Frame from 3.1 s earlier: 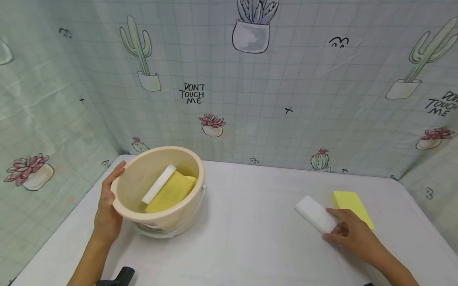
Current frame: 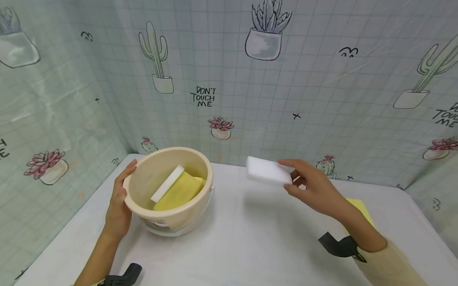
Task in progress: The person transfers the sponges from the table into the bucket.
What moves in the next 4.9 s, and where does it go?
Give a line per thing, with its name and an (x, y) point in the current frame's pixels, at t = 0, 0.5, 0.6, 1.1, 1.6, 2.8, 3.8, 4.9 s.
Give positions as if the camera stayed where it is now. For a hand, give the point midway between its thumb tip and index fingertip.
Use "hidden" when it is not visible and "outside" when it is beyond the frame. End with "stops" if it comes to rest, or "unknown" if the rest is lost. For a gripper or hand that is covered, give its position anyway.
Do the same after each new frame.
white foam sponge: (270, 171) (243, 162) (236, 161) (204, 162) (181, 169) (157, 178) (155, 177) (159, 173)
right hand: (281, 176) (256, 166) (250, 164) (218, 161) (194, 164) (163, 169) (162, 162) (238, 167)

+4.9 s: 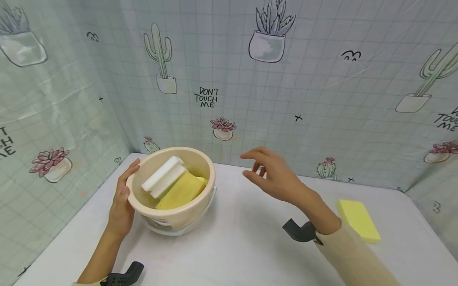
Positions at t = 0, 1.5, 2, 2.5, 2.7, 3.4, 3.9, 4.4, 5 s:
bright yellow sponge: (359, 220) (358, 219) (359, 219) (358, 219) (359, 219) (359, 218) (358, 217) (356, 215) (348, 208)
right hand: (240, 168) (358, 225) (363, 227) (364, 228) (363, 228) (367, 228) (368, 229) (367, 224) (359, 216)

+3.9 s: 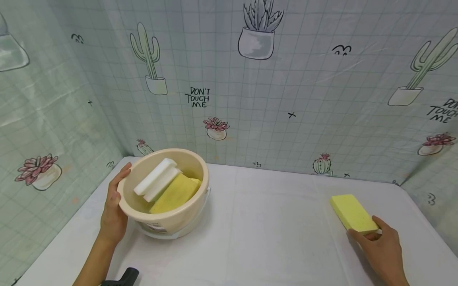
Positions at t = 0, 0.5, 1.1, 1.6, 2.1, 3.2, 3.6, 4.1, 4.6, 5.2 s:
bright yellow sponge: (354, 214) (351, 211) (343, 205) (320, 191) (301, 180) (257, 167) (247, 162) (229, 154) (187, 173) (168, 186)
right hand: (365, 225) (364, 220) (355, 212) (332, 198) (314, 187) (275, 173) (266, 167) (249, 155) (206, 166) (185, 173)

